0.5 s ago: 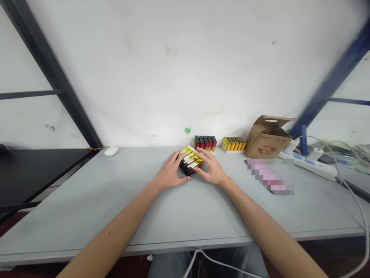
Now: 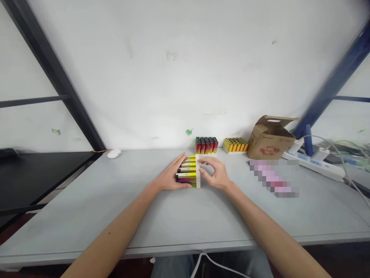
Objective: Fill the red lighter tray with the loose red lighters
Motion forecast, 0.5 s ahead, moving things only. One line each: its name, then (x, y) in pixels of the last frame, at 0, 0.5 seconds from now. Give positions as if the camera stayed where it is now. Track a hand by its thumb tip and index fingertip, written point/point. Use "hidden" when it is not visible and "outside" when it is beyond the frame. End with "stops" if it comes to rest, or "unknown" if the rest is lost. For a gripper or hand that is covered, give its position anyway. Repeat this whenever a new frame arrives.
right hand: (198, 170)/(196, 159) (193, 184)/(195, 153)

